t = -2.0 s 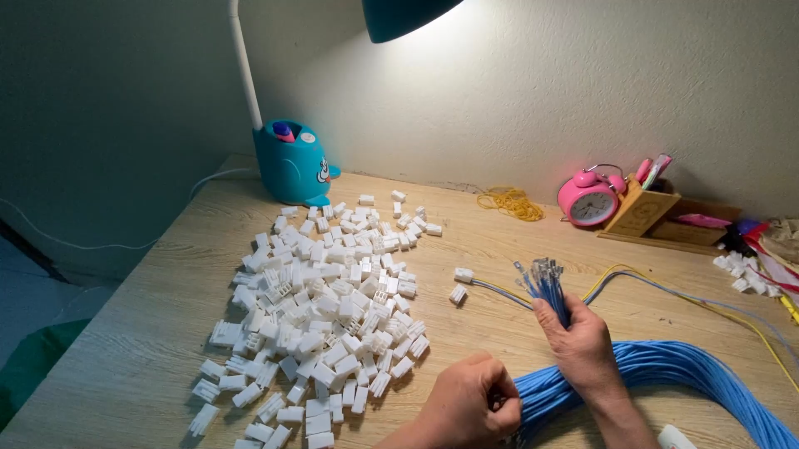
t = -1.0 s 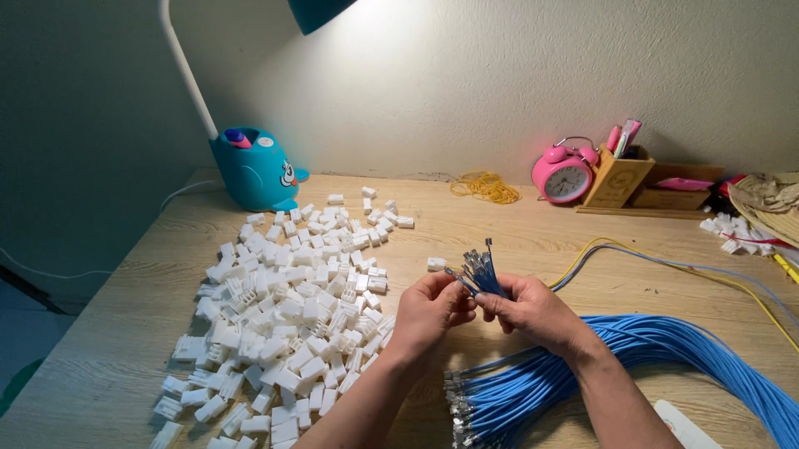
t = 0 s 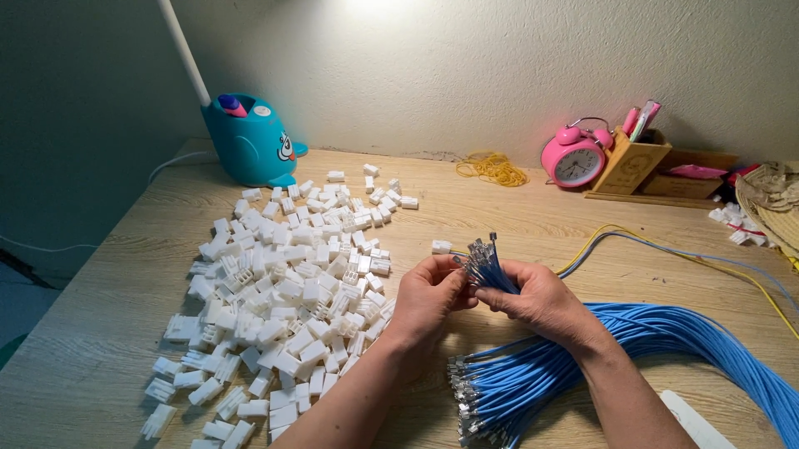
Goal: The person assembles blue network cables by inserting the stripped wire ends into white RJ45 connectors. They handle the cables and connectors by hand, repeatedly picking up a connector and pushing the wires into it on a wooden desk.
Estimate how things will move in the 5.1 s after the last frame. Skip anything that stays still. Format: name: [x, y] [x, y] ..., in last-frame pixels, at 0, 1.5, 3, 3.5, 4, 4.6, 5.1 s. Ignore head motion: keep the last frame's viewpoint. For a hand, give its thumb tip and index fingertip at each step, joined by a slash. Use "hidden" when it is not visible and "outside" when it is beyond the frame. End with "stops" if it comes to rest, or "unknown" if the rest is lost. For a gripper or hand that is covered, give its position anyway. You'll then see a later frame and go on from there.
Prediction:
bunch of blue wires with metal terminals: [494, 277] [511, 257] [505, 271] [494, 290] [502, 305] stops
left hand: [469, 269]/[469, 262] [465, 267]/[476, 269] [471, 263]/[480, 265] [468, 267]/[475, 273] [474, 272]/[487, 279] [475, 274]/[485, 283] [474, 279]/[482, 289]
right hand: [474, 293]/[483, 293] [488, 269]/[495, 276] [480, 293]/[489, 282] [476, 314]/[476, 300] [710, 272]/[704, 262] outside outside

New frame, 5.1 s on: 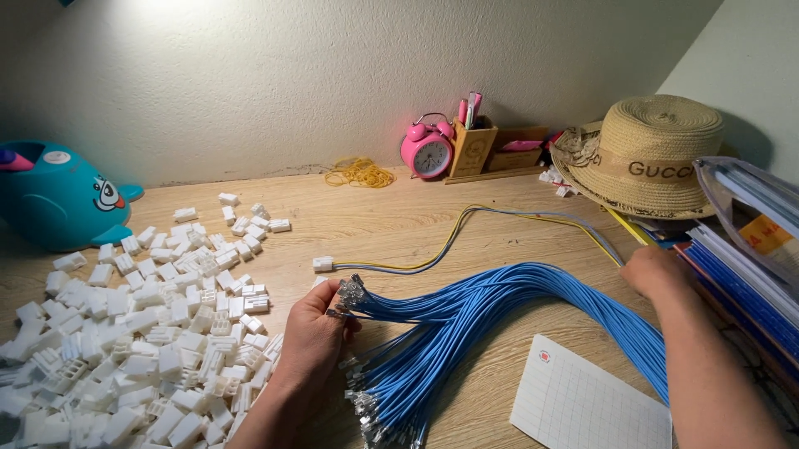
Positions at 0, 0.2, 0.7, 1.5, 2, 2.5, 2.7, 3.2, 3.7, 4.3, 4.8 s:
bunch of blue wires with metal terminals: [387, 308] [388, 311] [386, 313] [387, 314] [387, 314] [384, 317] [382, 318] [370, 319] [384, 345] stops
yellow and grey wires with white connector: [471, 210] [476, 208] [414, 187] [379, 193] [381, 191] [461, 218] [484, 214] [477, 213] stops
single blue wire with metal terminal: hidden hidden hidden hidden hidden hidden hidden hidden [374, 273] [365, 291] [364, 292]
left hand: [353, 290]/[362, 298] [351, 288]/[362, 299] [348, 288]/[359, 300] [351, 290]/[362, 291] [350, 291]/[361, 292] [351, 288]/[365, 289] [351, 292]/[365, 287] [347, 284]/[353, 274] [334, 283]/[353, 267] [293, 272]/[297, 241] [321, 297]/[318, 267]
right hand: [622, 270]/[639, 276] [626, 275]/[634, 290] [534, 231]/[539, 236] [475, 238]/[464, 244] [467, 235]/[464, 244] [627, 236]/[625, 239] [612, 235]/[620, 214] [360, 289]/[348, 300] [372, 280]/[367, 282] [368, 293]/[358, 294] [366, 301]/[361, 300]

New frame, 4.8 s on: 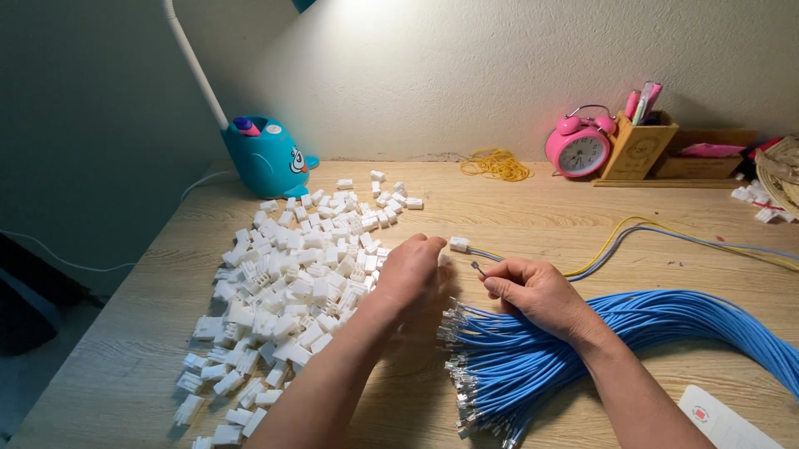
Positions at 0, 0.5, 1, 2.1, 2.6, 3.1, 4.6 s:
bunch of blue wires with metal terminals: [494, 327] [494, 327] [501, 319] [492, 277] [490, 221] [523, 212] [524, 215]
yellow and grey wires with white connector: [632, 222] [632, 222] [632, 222] [632, 222] [632, 222] [632, 222] [613, 198]
single blue wire with metal terminal: [484, 276] [488, 306] hidden [508, 328] [499, 318] [474, 324] [474, 324]
left hand: [442, 272]/[444, 245] [444, 261]/[447, 245] [449, 270]/[459, 255] [490, 321]/[496, 320] [461, 294]/[473, 294] [483, 221]/[482, 201] [455, 212]/[456, 200]
right hand: [484, 284]/[480, 283] [503, 288]/[491, 281] [510, 329]/[518, 325] [488, 297]/[497, 306] [489, 233]/[496, 240] [513, 225]/[516, 231] [501, 224]/[504, 227]

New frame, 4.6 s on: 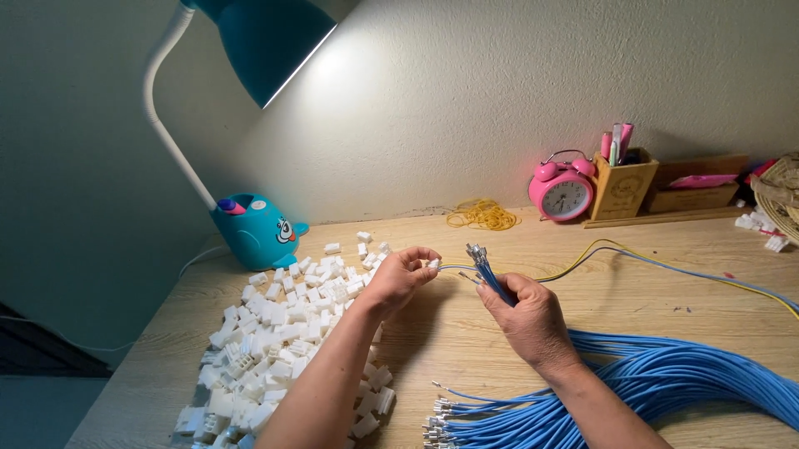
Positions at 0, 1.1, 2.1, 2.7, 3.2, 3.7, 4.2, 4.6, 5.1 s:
bunch of blue wires with metal terminals: [493, 282] [484, 286] [479, 296] [479, 299] [482, 296] [481, 297] [480, 298] [478, 302] [478, 304]
left hand: [438, 271]/[439, 258] [407, 286]/[410, 256] [439, 307]/[445, 307] [437, 305]/[443, 307] [425, 309]/[428, 291] [431, 310]/[430, 291] [419, 302]/[425, 293] [421, 302]/[429, 296] [425, 301]/[429, 298]
right hand: [479, 286]/[484, 288] [479, 297]/[480, 299] [472, 309]/[478, 318] [471, 316]/[473, 317] [472, 309]/[475, 310] [471, 311]/[474, 310] [472, 313]/[476, 312] [469, 318]/[472, 317] [470, 320]/[474, 320]

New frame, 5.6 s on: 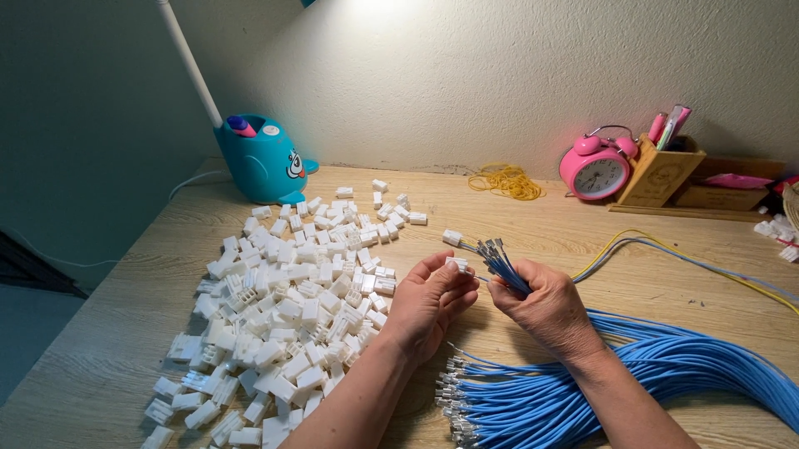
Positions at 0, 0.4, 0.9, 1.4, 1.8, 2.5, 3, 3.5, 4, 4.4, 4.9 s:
white plastic connector: [458, 264] [458, 264] [462, 271] [467, 275] [471, 278] [463, 270] stops
left hand: [452, 262]/[451, 255] [453, 260]/[452, 259] [458, 269]/[456, 257] [468, 266]/[470, 268] [463, 263]/[469, 261] [453, 264]/[456, 257] stops

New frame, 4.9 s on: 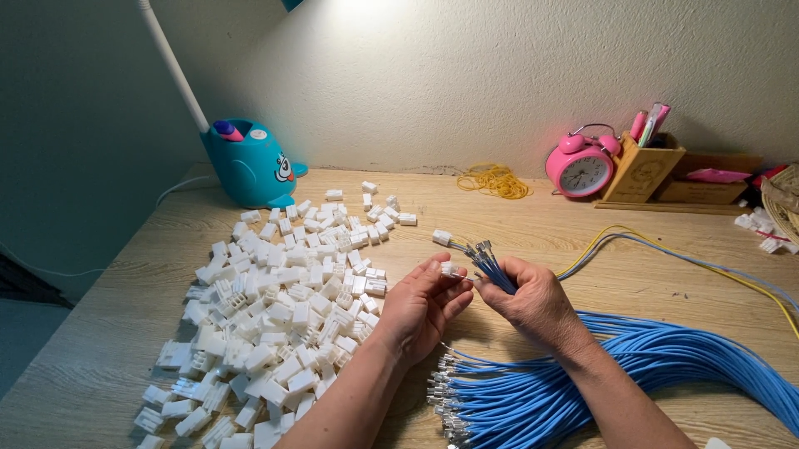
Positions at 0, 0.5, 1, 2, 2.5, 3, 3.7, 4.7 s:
bunch of blue wires with metal terminals: [496, 273] [493, 271] [490, 276] [485, 274] [503, 256] [496, 277] [486, 284] [489, 279]
white plastic connector: [449, 269] [450, 269] [460, 275] [461, 274] [455, 280] [458, 276] [465, 292] [465, 297]
left hand: [437, 263]/[447, 256] [438, 262]/[443, 255] [450, 268]/[452, 260] [453, 266]/[453, 259] [449, 272]/[447, 258] [453, 283]/[463, 257] [473, 291]/[480, 279] [461, 277]/[466, 246]
right hand: [480, 283]/[485, 284] [476, 280]/[487, 284] [477, 286]/[485, 287] [467, 285]/[473, 287] [493, 265]/[501, 267] [490, 290]/[496, 285] [482, 295]/[480, 288] [489, 295]/[492, 301]

